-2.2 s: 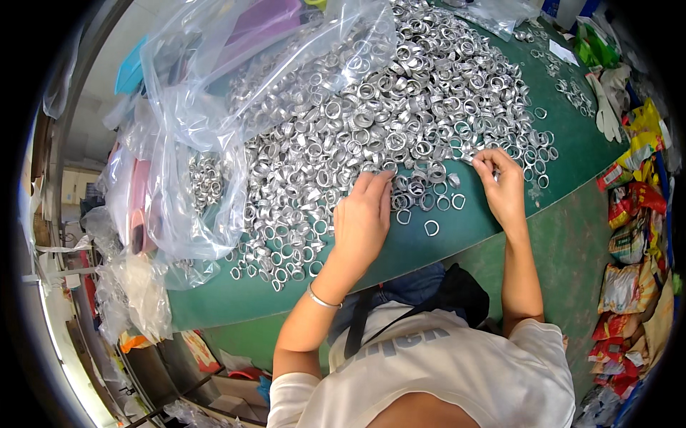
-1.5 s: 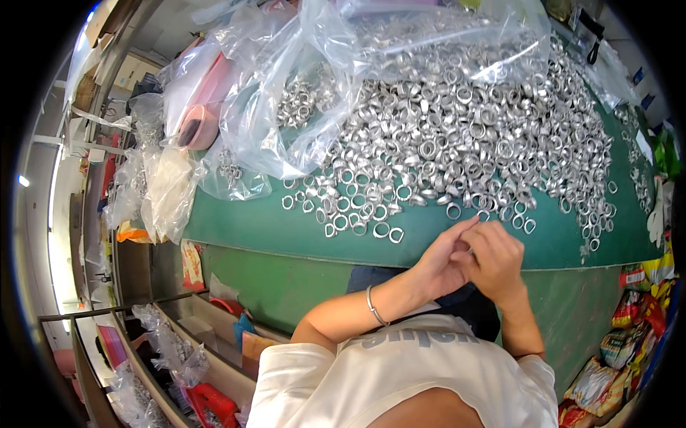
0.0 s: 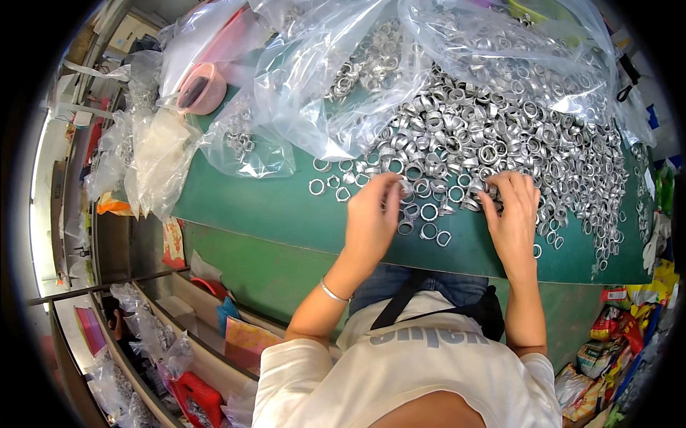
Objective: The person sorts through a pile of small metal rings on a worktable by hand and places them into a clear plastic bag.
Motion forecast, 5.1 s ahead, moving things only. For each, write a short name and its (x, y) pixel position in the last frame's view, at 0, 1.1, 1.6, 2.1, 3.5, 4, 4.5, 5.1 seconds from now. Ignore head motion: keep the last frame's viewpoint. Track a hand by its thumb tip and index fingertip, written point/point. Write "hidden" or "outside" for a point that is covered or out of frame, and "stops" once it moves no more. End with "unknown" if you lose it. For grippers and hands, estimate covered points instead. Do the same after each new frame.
handful of silver metal rings: (404, 189) (406, 198) (411, 198) hidden hidden (451, 107) (455, 194) (465, 205)
handful of silver metal rings: hidden hidden hidden hidden hidden (561, 143) (525, 153) (530, 202)
left hand: (397, 188)/(399, 180) (402, 189)/(406, 193) (418, 179)/(433, 175) (446, 133)/(446, 113) (465, 96)/(465, 77) (469, 87)/(476, 87) (466, 167)/(482, 172) (483, 185)/(494, 181)
right hand: (482, 193)/(489, 185) (473, 162)/(474, 152) (451, 162)/(466, 145) (479, 117)/(487, 114) (492, 101)/(491, 89) (572, 109)/(566, 121) (508, 146)/(510, 136) (530, 176)/(516, 180)

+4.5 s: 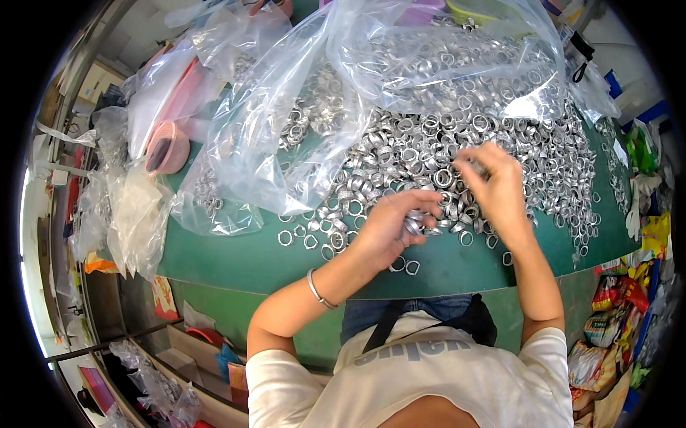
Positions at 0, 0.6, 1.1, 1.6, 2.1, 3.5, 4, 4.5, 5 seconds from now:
handful of silver metal rings: (415, 224) (427, 232) (446, 247) hidden hidden hidden hidden hidden hidden
handful of silver metal rings: (479, 169) (491, 217) (453, 245) hidden hidden hidden hidden hidden hidden
handful of silver metal rings: hidden hidden hidden hidden hidden hidden (407, 210) (382, 219) (432, 182)
left hand: (421, 197)/(439, 197) (441, 210)/(453, 202) (445, 214)/(464, 216) outside (385, 228)/(386, 204) (341, 254)/(330, 235) (338, 250)/(320, 229) (343, 240)/(330, 221) (368, 199)/(358, 183)
right hand: (461, 165)/(462, 155) (486, 192)/(473, 198) (453, 245)/(452, 229) (501, 200)/(501, 179) (449, 229)/(448, 213) (376, 241)/(376, 234) (402, 209)/(403, 215) (382, 226)/(379, 220) (403, 177)/(406, 171)

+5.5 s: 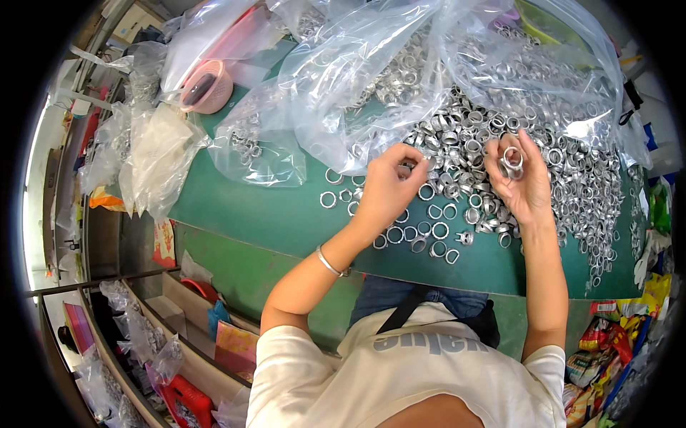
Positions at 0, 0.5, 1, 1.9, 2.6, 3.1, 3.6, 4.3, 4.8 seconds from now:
handful of silver metal rings: (512, 162) (502, 163) (493, 164) hidden (461, 202) (467, 186) (472, 171) (449, 277) (519, 55)
handful of silver metal rings: (405, 168) (400, 172) (393, 178) hidden hidden hidden hidden hidden hidden
left hand: (424, 163)/(423, 159) (426, 174)/(416, 172) (391, 158)/(396, 172) (431, 229)/(433, 216) (415, 233)/(419, 215) (341, 180)/(337, 172) (337, 207)/(320, 181) (439, 236)/(457, 241) (490, 18)/(499, 32)
right hand: (509, 135)/(496, 134) (458, 163)/(462, 156) (474, 155)/(472, 151) (452, 178)/(450, 167) (469, 181)/(446, 172) (404, 181)/(400, 180) (481, 141)/(466, 145) (431, 275)/(432, 271) (518, 215)/(511, 209)

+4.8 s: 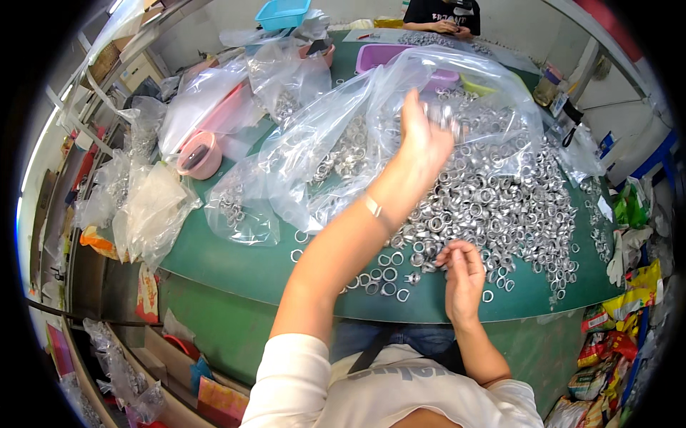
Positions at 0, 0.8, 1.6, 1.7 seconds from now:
left hand: (417, 92)/(431, 101) (418, 289)/(431, 267) (414, 285)/(428, 262) (419, 286)/(433, 261)
right hand: (455, 250)/(448, 247) (445, 265)/(458, 235) (439, 270)/(442, 255) (440, 269)/(442, 254)

